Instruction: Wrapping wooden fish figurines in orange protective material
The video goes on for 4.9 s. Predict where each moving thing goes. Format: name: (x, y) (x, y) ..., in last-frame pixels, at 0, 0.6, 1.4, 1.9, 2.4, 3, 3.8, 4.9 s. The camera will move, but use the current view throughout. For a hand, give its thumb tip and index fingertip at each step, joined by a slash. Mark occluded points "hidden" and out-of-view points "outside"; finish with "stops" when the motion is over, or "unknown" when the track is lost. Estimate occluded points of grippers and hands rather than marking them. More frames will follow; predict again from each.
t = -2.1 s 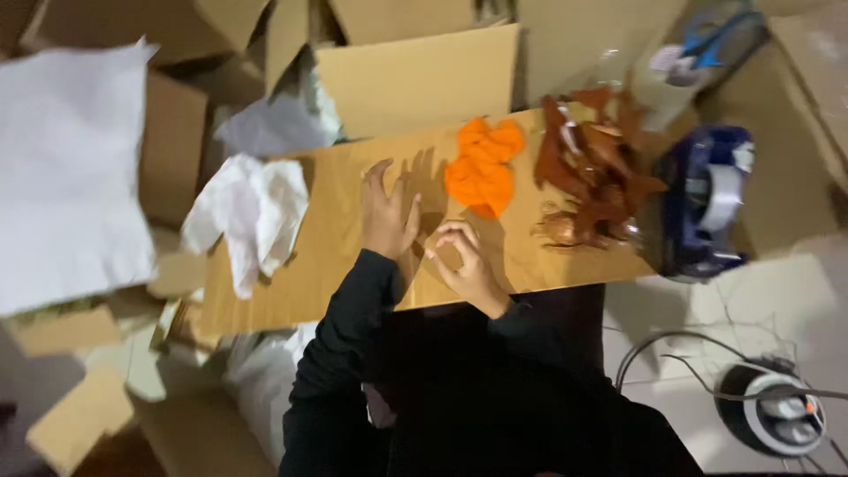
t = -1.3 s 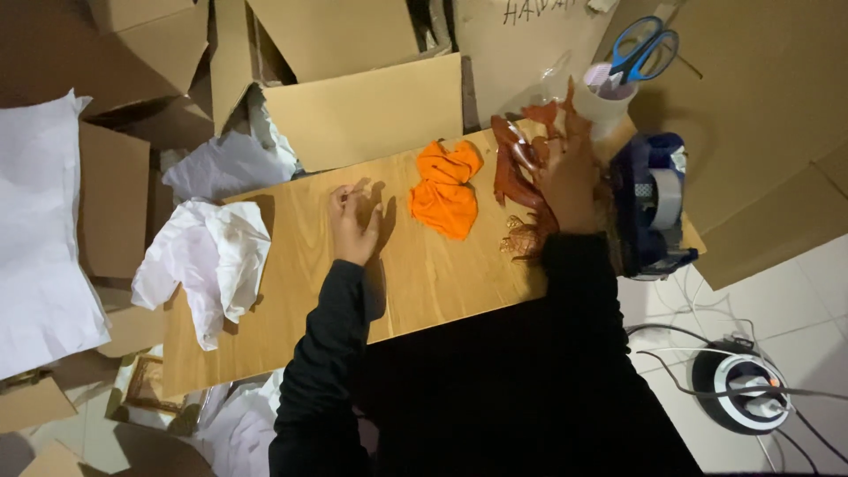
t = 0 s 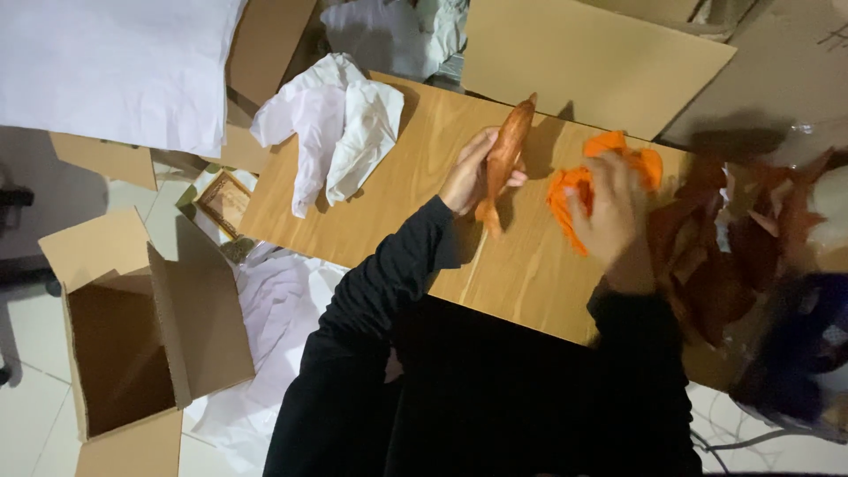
wooden dolphin figurine: (505, 155) (500, 170) (494, 216) (504, 168) (528, 206) (539, 192) (520, 212) (530, 206)
orange cloth: (592, 183) (560, 175) (529, 200) (576, 174) (568, 200) (571, 197) (553, 180) (569, 204)
left hand: (494, 133)/(509, 132) (478, 136)/(514, 145) (517, 173)/(521, 174) (500, 140)/(519, 149) (533, 187)/(546, 188) (530, 183)/(540, 171) (514, 176)/(537, 150) (532, 185)/(551, 184)
right hand: (568, 188)/(585, 159) (578, 189)/(590, 173) (553, 196)/(546, 172) (606, 179)/(605, 159) (582, 172)/(581, 173) (579, 167)/(594, 162) (530, 198)/(518, 185) (583, 173)/(585, 170)

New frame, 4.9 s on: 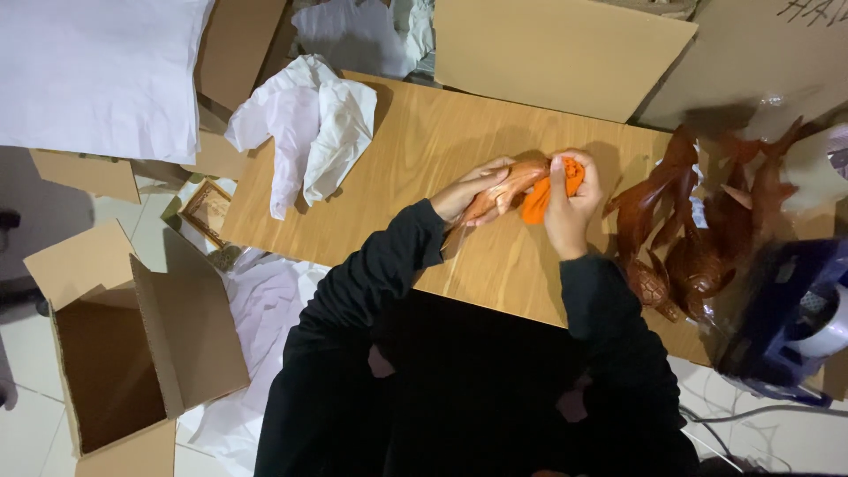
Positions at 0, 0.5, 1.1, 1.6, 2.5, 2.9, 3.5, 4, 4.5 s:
wooden dolphin figurine: (501, 191) (499, 191) (486, 192) (482, 191) (498, 188) (506, 184) (503, 178) (516, 183) (514, 185)
orange cloth: (549, 191) (560, 181) (533, 168) (502, 188) (554, 170) (552, 184) (545, 190) (549, 187) (560, 175)
left hand: (505, 170)/(525, 169) (510, 152)/(522, 175) (501, 155)/(513, 171) (497, 160)/(517, 158) (503, 158)/(511, 160) (501, 158)/(517, 152) (500, 154)/(516, 150) (513, 163)/(533, 154) (518, 173)/(522, 168)
right hand: (556, 158)/(558, 154) (573, 167)/(594, 153) (530, 171)/(529, 166) (498, 186)/(493, 182) (570, 153)/(580, 136) (564, 144)/(569, 144) (547, 144)/(561, 141) (556, 141)/(554, 148) (567, 146)/(588, 131)

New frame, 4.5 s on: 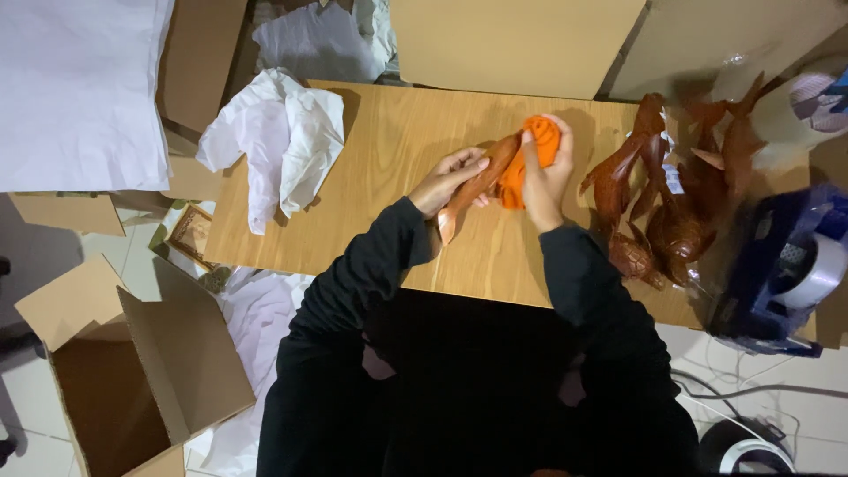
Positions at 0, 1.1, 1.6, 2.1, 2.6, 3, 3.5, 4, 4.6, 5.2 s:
wooden dolphin figurine: (484, 176) (461, 204) (460, 205) (480, 199) (471, 183) (472, 190) (464, 200) (467, 178) (467, 161) (445, 158)
orange cloth: (526, 160) (481, 190) (486, 190) (516, 166) (516, 153) (520, 155) (473, 180) (491, 179) (493, 169) (474, 190)
left hand: (485, 164)/(491, 158) (468, 150)/(499, 167) (468, 153)/(501, 163) (480, 153)/(509, 180) (476, 157)/(488, 163) (487, 162)/(492, 164) (467, 152)/(469, 154) (463, 148)/(465, 135) (470, 146)/(455, 128) (422, 141)/(436, 129)
right hand: (529, 131)/(548, 114) (464, 188)/(473, 172) (465, 182)/(483, 177) (499, 153)/(506, 169) (503, 147)/(514, 129) (511, 137)/(517, 132) (453, 184)/(459, 156) (482, 167)/(480, 158) (490, 163)/(476, 148) (457, 191)/(460, 164)

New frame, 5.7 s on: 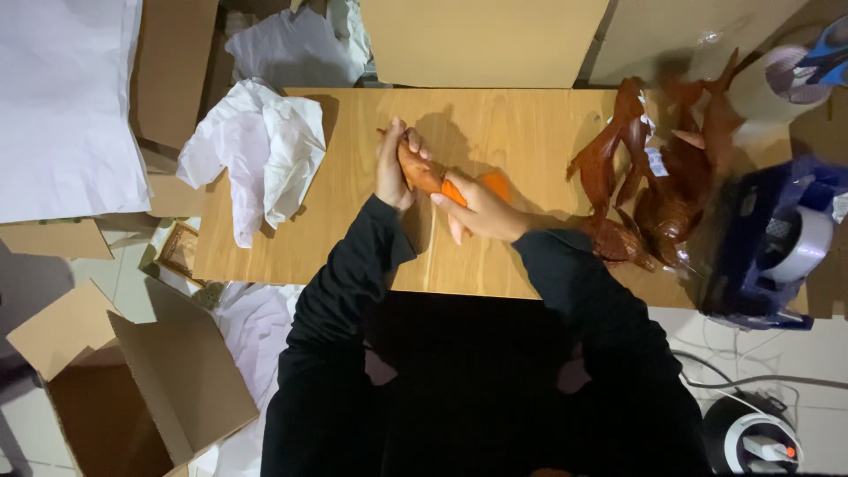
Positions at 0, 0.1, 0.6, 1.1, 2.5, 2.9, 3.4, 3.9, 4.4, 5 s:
wooden dolphin figurine: (421, 174) (419, 175) (413, 171) (420, 180) (473, 167) (479, 181) (479, 176) (460, 204) (452, 174) (458, 178)
orange cloth: (460, 192) (459, 198) (458, 188) (472, 224) (494, 170) (510, 166) (509, 159) (491, 167) (467, 176) (489, 166)
left hand: (393, 119)/(403, 134) (385, 117)/(401, 130) (360, 120)/(380, 132) (378, 121)/(399, 130) (480, 152)/(469, 135) (478, 160)/(481, 141) (473, 151)/(482, 145) (477, 161)/(491, 170) (448, 139)/(453, 127) (452, 146)/(461, 150)
right hand: (432, 204)/(433, 200) (432, 209)/(432, 206) (444, 193)/(447, 175) (444, 231)/(455, 228) (491, 158)/(494, 136) (504, 151)/(510, 135) (503, 160)/(519, 142) (477, 159)/(481, 137) (452, 180)/(464, 136) (479, 160)/(482, 147)

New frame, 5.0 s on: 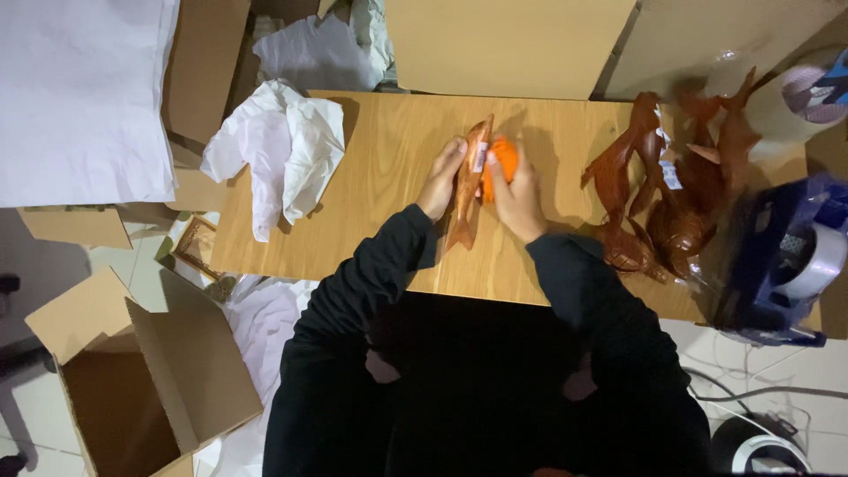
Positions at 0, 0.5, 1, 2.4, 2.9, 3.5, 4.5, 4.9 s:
wooden dolphin figurine: (469, 178) (500, 209) (463, 201) (482, 151) (491, 162) (493, 204) (480, 166) (444, 153)
orange cloth: (500, 166) (531, 156) (516, 166) (490, 179) (519, 174) (518, 190) (513, 184) (489, 187)
left hand: (465, 146)/(473, 151) (508, 187)/(502, 150) (466, 142)/(468, 137) (486, 165)/(480, 130) (494, 184)/(487, 139) (505, 206)/(503, 192) (479, 162)/(474, 158) (432, 129)/(446, 134)
right hand: (491, 160)/(494, 148) (524, 139)/(523, 155) (530, 127)/(508, 134) (482, 174)/(490, 134) (520, 156)/(513, 139) (508, 164)/(508, 147) (525, 139)/(534, 129) (486, 156)/(507, 137)

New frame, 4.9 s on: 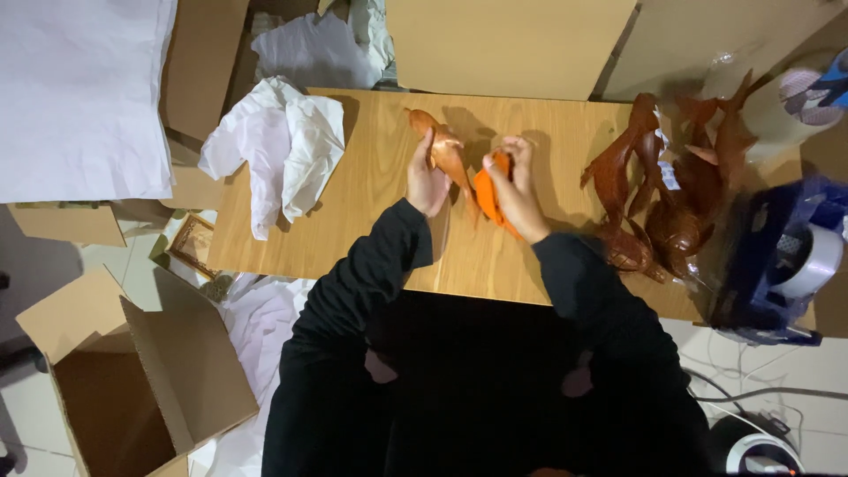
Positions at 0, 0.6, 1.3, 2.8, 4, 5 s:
wooden dolphin figurine: (445, 155) (456, 154) (469, 172) (471, 159) (470, 151) (452, 147)
orange cloth: (492, 189) (493, 183) (511, 171) (494, 207) (475, 198) (477, 171)
left hand: (434, 131)/(447, 135) (467, 150)/(443, 121) (494, 179)/(467, 152) (488, 194)/(479, 136) (441, 144)/(459, 123) (409, 137)/(447, 150)
right hand: (489, 158)/(510, 139) (471, 186)/(477, 158) (496, 181)/(496, 153) (468, 194)/(469, 166) (462, 196)/(465, 191) (438, 210)/(432, 190)

